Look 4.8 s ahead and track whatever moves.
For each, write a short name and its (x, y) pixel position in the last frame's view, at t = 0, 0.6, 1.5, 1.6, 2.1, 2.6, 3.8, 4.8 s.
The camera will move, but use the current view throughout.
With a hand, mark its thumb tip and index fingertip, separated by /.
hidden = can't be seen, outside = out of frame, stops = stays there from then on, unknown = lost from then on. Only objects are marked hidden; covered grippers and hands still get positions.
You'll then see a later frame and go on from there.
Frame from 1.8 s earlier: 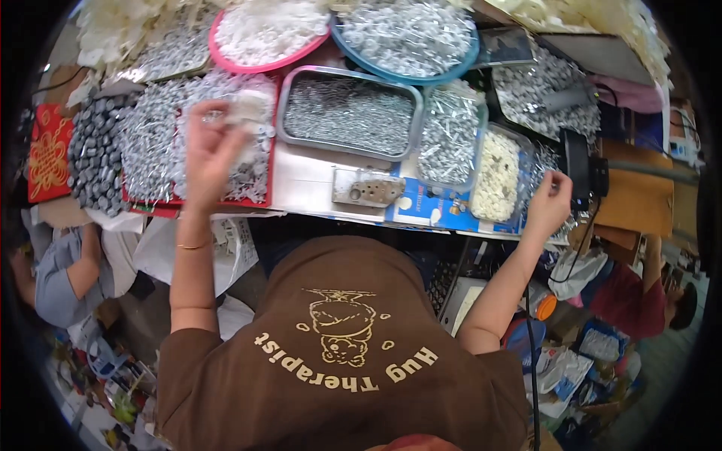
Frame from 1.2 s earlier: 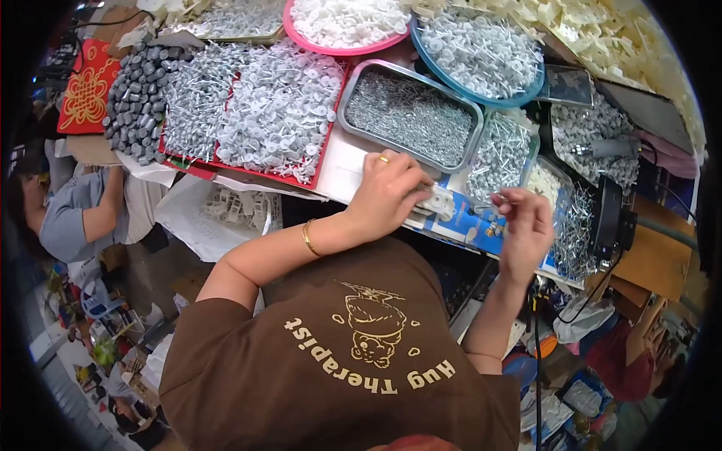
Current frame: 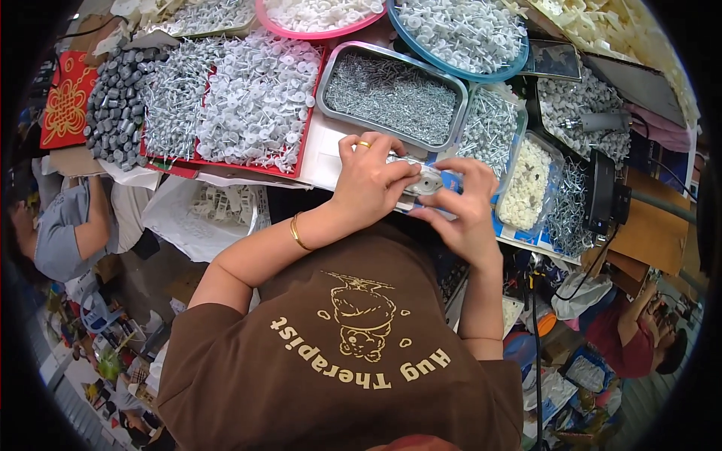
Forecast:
white plastic gearbox base: (422, 180) (401, 178) stops
bent metal axle: (423, 194) (410, 201) (410, 201) (410, 201) (410, 201) (410, 201) (410, 201) hidden
white gear on metal shaft: hidden hidden hidden hidden hidden (460, 110) (454, 141) (408, 136)
small white plastic gear: hidden hidden hidden hidden hidden hidden (301, 15) (396, 136)
left hand: (413, 179)/(413, 173) (398, 166)/(400, 156) (262, 61)/(256, 59) (261, 66)/(256, 65) (240, 62)/(236, 59) (349, 122)/(356, 114) (309, 17)/(305, 12) (384, 130)/(385, 125)
right hand: (420, 215)/(433, 201) (493, 149)/(497, 146) (427, 181)/(433, 179) (427, 184)/(430, 179) (480, 46)/(485, 40) (477, 119)/(473, 106) (464, 137)/(464, 135) (415, 133)/(417, 129)

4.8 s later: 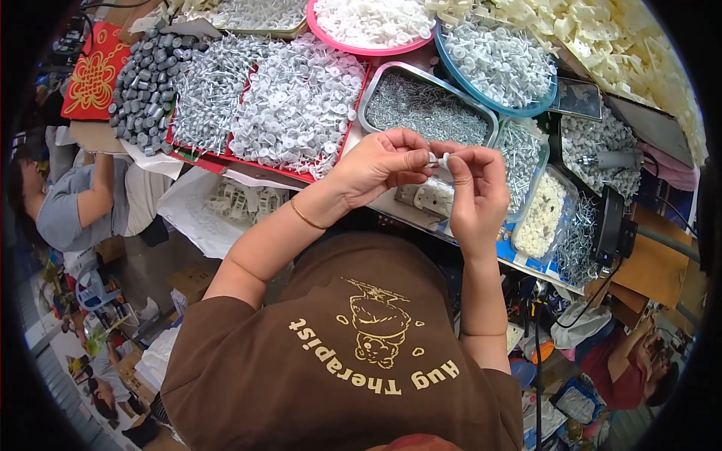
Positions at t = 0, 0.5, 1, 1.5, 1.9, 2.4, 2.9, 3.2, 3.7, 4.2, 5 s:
small white pinion gear: hidden hidden hidden hidden hidden (373, 80) (433, 152) hidden hidden hidden hidden
left hand: (422, 152)/(422, 147) (415, 151)/(417, 151) (432, 194)/(427, 187) (377, 82)/(378, 81) (276, 11)/(273, 7) (366, 77)/(367, 77) (427, 156)/(426, 150) (421, 218)/(423, 210) (431, 201)/(428, 196) (227, 79)/(215, 69) (198, 78)/(195, 71)
right hand: (452, 159)/(455, 155) (443, 161)/(447, 157) (433, 115)/(442, 116) (456, 124)/(462, 124) (458, 127)/(459, 120) (452, 134)/(453, 128) (450, 154)/(455, 146) (459, 184)/(462, 174) (443, 201)/(445, 187) (485, 182)/(488, 167) (571, 140)/(574, 133)

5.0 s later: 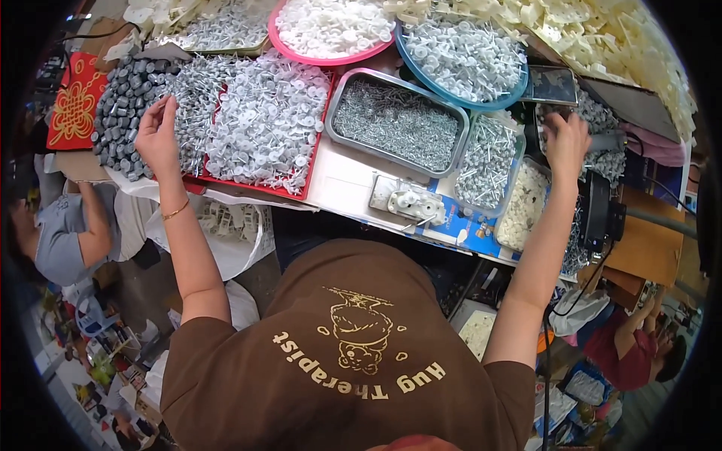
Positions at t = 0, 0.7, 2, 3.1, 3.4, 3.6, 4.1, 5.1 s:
white perforated gearbox cover: hidden hidden hidden (458, 148) (451, 147) (493, 152) (474, 190) (410, 202)
grey metal flywheel: hidden hidden hidden (282, 113) (399, 173) (410, 185) (431, 208) hidden
left hand: (171, 101)/(168, 95) (371, 191)/(381, 185) (354, 156)/(347, 145) (280, 128)/(277, 103) (398, 193)/(407, 163) (434, 238)/(436, 206) (433, 227)/(433, 192) (383, 210)/(380, 200)
right hand: (549, 127)/(552, 120) (452, 206)/(451, 201) (466, 8)/outside (484, 171)/(487, 160) (473, 160)/(476, 153) (487, 166)/(501, 151) (486, 200)/(484, 185) (416, 218)/(423, 189)

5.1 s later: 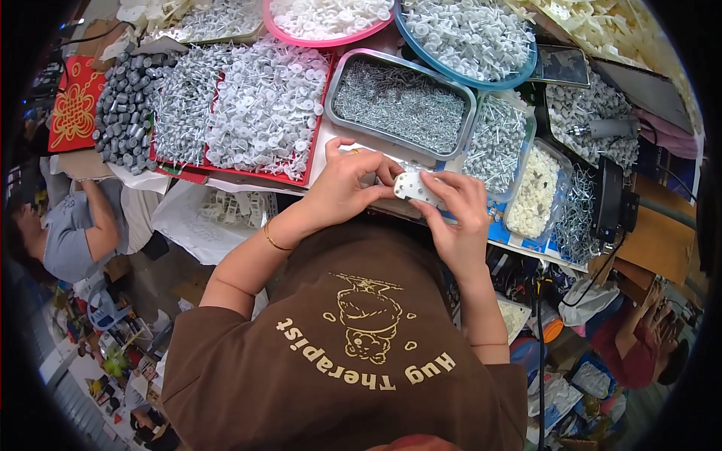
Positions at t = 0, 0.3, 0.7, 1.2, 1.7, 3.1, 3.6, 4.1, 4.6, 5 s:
left hand: (388, 195)/(385, 184) (395, 205)/(402, 171) (395, 199)/(403, 171) (408, 204)/(411, 175) (402, 205)/(411, 178) (417, 203)/(408, 173) (413, 200)/(408, 172) (397, 197)/(412, 175) (410, 198)/(404, 175) (410, 200)/(406, 173)
right hand: (422, 203)/(429, 173) (421, 206)/(426, 177) (419, 203)/(425, 174) (436, 209)/(446, 180) (435, 205)/(442, 179) (448, 209)/(449, 179) (446, 210)/(450, 176) (410, 233)/(427, 211) (414, 221)/(426, 214) (463, 192)/(461, 187)

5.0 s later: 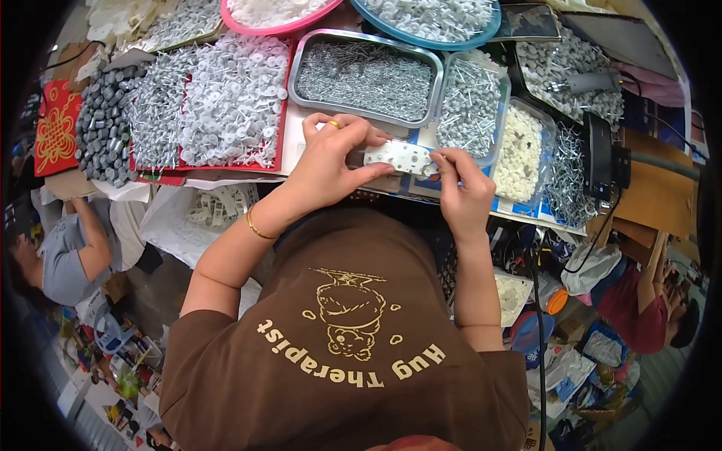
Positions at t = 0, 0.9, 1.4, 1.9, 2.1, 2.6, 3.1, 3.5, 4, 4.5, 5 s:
left hand: (386, 173)/(378, 146) (360, 95)/(360, 90) (363, 93)/(361, 91) (368, 152)/(365, 149) (364, 139)/(366, 136) (368, 95)/(363, 94) (358, 99)/(360, 97) (363, 168)/(369, 161) (354, 94)/(354, 94) (359, 97)/(351, 99) (353, 94)/(356, 90)
right hand: (442, 160)/(439, 155) (521, 162)/(526, 165) (437, 176)/(445, 168) (444, 129)/(448, 121) (415, 102)/(422, 97) (424, 118)/(427, 109) (427, 135)/(432, 133) (429, 150)/(433, 149) (415, 103)/(420, 100) (426, 163)/(424, 154) (573, 68)/(585, 66)

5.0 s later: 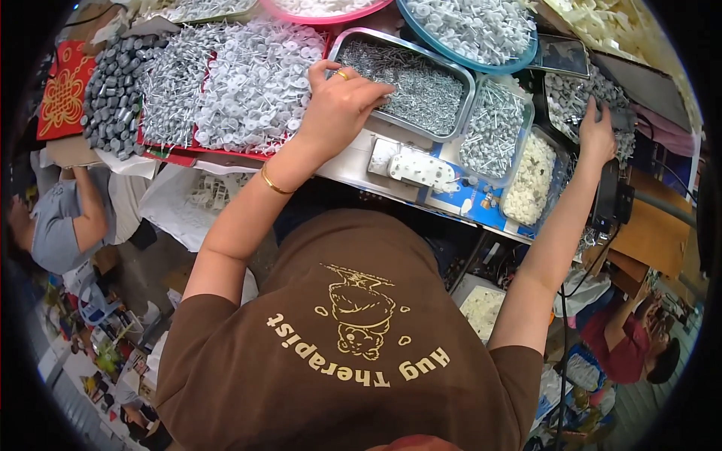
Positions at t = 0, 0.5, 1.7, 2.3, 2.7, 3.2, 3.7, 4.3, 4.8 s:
white perforated gearbox cover: (422, 169) (422, 169) (422, 169) (422, 169) (428, 172) (435, 176) (442, 179) (417, 168) (402, 170)
grey electric screwdriver: (611, 117) (635, 143) (577, 199) (598, 212) (588, 224) (563, 222) (558, 194) (539, 200) (471, 199)
left hand: (381, 99)/(385, 95) (382, 103)/(379, 100) (390, 108)/(382, 104) (398, 105)/(409, 106) (445, 207)/(439, 192) (441, 197)/(448, 174) (439, 193)/(448, 163) (405, 185)/(397, 155) (402, 183)/(401, 157)
right hand: (591, 100)/(602, 99) (631, 124)/(621, 120) (562, 187)/(540, 155) (623, 237)/(580, 160) (602, 259)/(549, 156) (538, 212)/(513, 171) (532, 181)/(508, 157) (498, 193)/(469, 150) (388, 211)/(403, 164)

